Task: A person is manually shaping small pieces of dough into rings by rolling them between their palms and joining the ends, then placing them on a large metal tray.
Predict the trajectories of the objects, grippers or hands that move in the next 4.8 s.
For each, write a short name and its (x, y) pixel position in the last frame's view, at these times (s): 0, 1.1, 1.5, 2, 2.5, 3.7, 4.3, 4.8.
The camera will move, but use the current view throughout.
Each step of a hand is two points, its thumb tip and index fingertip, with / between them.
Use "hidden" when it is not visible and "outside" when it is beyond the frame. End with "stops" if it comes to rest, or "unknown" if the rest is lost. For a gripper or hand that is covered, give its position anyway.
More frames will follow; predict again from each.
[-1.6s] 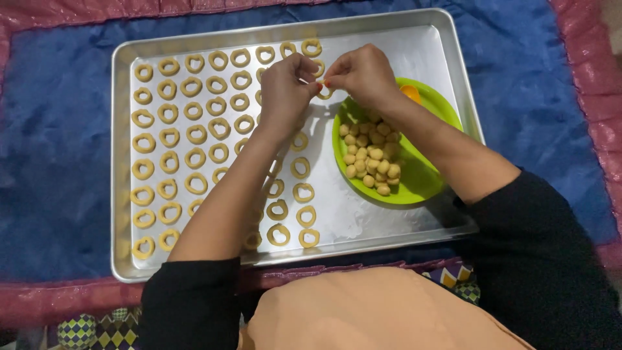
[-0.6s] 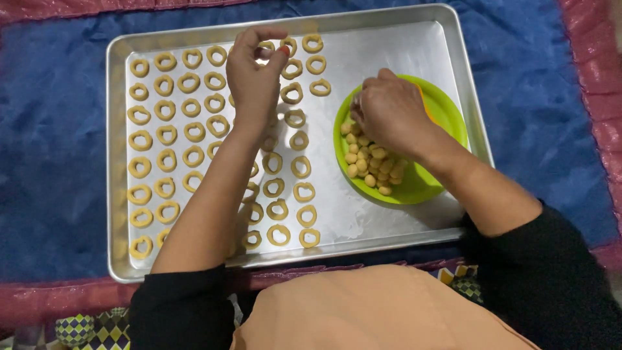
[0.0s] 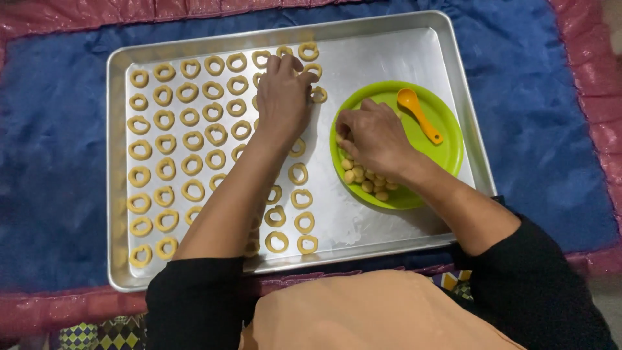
small yellow dough piece: hidden hidden hidden hidden (339, 110) (303, 132) (305, 131) (289, 146)
left hand: (306, 90)/(313, 78) (319, 82)/(322, 79) (313, 81)/(321, 78) (309, 91)/(317, 91) (305, 74)/(338, 56) (230, 101)/(303, 69) stops
right hand: (347, 141)/(345, 134) (349, 141)/(343, 130) (349, 142)/(342, 131) (348, 143)/(344, 134) (337, 116)/(336, 101) (296, 187)/(300, 114) (296, 184)/(300, 109) (295, 225)/(279, 153)

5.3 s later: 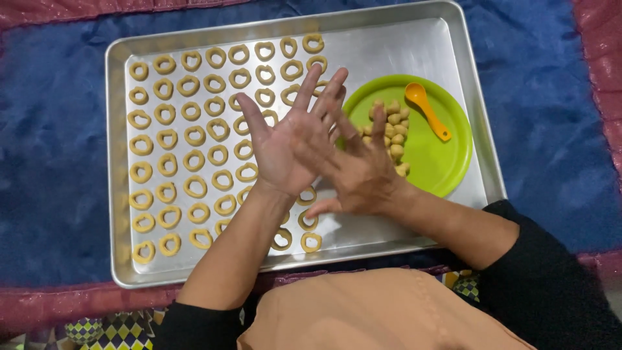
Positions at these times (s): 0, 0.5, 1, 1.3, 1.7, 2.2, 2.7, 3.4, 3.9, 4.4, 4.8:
small yellow dough piece: (293, 151) (292, 154) (290, 150) (289, 152) (290, 153) (296, 141) (298, 140) (330, 161) (324, 146) (307, 120) (329, 114)
left hand: (236, 101)/(320, 66) (237, 96)/(322, 68) (238, 99)/(320, 69) (237, 97)/(321, 68) (239, 95)/(324, 69) (237, 99)/(322, 67) (236, 100)/(322, 68) (273, 103)/(355, 85) (331, 115)/(340, 118) (290, 93)/(308, 95) (311, 95)/(324, 84)
right hand: (299, 211)/(289, 139) (304, 227)/(284, 160) (302, 223)/(287, 150) (299, 225)/(285, 155) (307, 228)/(284, 159) (301, 206)/(290, 131) (298, 201)/(292, 120) (321, 145)/(317, 140) (346, 103)/(341, 96) (312, 151)/(317, 134) (342, 116)/(346, 100)

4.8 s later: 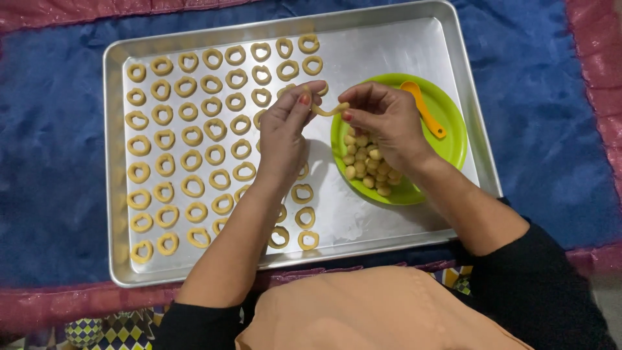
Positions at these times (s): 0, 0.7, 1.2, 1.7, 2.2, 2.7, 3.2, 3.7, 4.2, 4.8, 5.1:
small yellow dough piece: (327, 112) (338, 115) (339, 109) (339, 28) (341, 20) (333, 43) stops
small yellow dough piece: hidden hidden hidden hidden hidden hidden (373, 122) (294, 141) (290, 154) stops
left hand: (308, 94)/(321, 83) (334, 116)/(331, 107) (331, 114)/(329, 96) (326, 23)/(327, 6) (323, 15)/(323, 9) (307, 14)/outside (290, 81)/(289, 63) (241, 98)/(294, 70) (232, 107)/(303, 66) (228, 112)/(296, 71) (228, 113)/(298, 72)
right hand: (339, 114)/(343, 98) (344, 103)/(344, 99) (342, 103)/(344, 91) (349, 22)/(346, 18) (351, 16)/(348, 16) (377, 19)/(374, 20) (385, 126)/(380, 122) (295, 210)/(291, 149) (293, 224)/(286, 153) (296, 238)/(286, 166) (295, 227)/(286, 157)

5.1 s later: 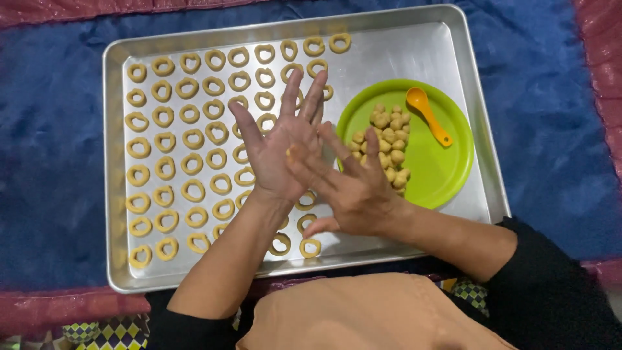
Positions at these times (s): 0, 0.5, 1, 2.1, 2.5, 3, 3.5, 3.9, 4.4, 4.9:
small yellow dough piece: (339, 42) (339, 42) (339, 42) (339, 42) (337, 39) (329, 33) (334, 38) (338, 42) stops
small yellow dough piece: (291, 153) (295, 148) (307, 146) (285, 132) (281, 132) (278, 132) (282, 133) (292, 134) (306, 135) (308, 140)
left hand: (230, 112)/(303, 71) (236, 107)/(312, 70) (252, 105)/(322, 84) (232, 95)/(288, 72) (230, 95)/(281, 75) (228, 97)/(278, 74) (229, 97)/(280, 72) (234, 104)/(310, 70) (239, 104)/(312, 75) (234, 108)/(311, 70)
right hand: (297, 230)/(289, 158) (297, 229)/(291, 156) (307, 207)/(308, 123) (352, 54)/(350, 31) (345, 58)/(347, 37) (321, 56)/(320, 34) (325, 69)/(311, 31) (298, 211)/(292, 129) (299, 193)/(300, 117) (298, 207)/(292, 132)

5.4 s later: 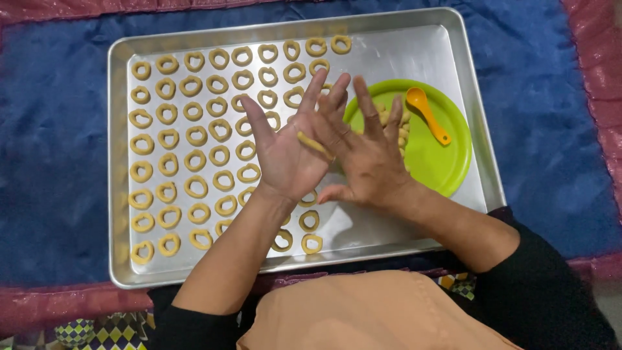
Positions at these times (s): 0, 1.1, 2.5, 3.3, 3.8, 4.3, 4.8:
small yellow dough piece: (313, 145) (310, 143) (339, 164) (324, 114) (336, 114) (343, 123) (342, 126)
left hand: (240, 102)/(325, 73) (242, 103)/(326, 75) (285, 108)/(353, 86) (305, 97)/(318, 100) (310, 101)/(309, 95) (334, 119)/(331, 114) (337, 122)/(334, 116)
right hand: (315, 201)/(306, 120) (306, 196)/(301, 122) (330, 147)/(330, 145) (328, 137)/(333, 123) (358, 112)/(352, 102) (348, 114)/(353, 108) (338, 118)/(342, 112)

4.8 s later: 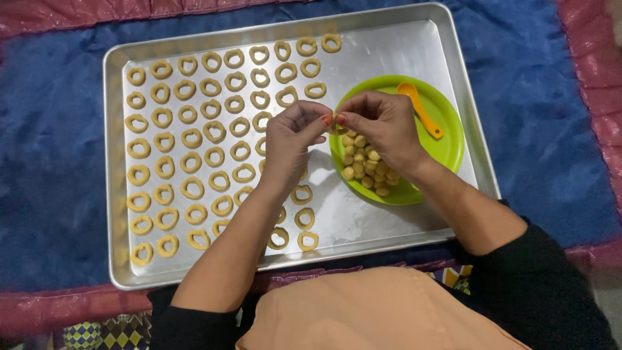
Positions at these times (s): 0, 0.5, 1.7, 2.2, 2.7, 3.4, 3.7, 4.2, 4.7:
small yellow dough piece: (335, 123) (369, 43) (361, 38) stops
small yellow dough piece: hidden hidden hidden hidden (371, 107) (320, 132) (289, 146) (303, 143) (285, 141)
left hand: (330, 119)/(328, 113) (357, 49)/(356, 30) (321, 14)/outside (298, 98)/(297, 76) (315, 121)/(317, 104) (214, 101)/(282, 68) (220, 106)/(293, 65) (233, 108)/(305, 72) (221, 109)/(297, 65)
right hand: (331, 116)/(335, 109) (375, 35)/(374, 36) (395, 21)/(393, 21) (371, 121)/(378, 117) (375, 105)/(380, 103) (295, 221)/(278, 143) (294, 223)/(286, 143) (294, 194)/(304, 116) (286, 205)/(284, 135)

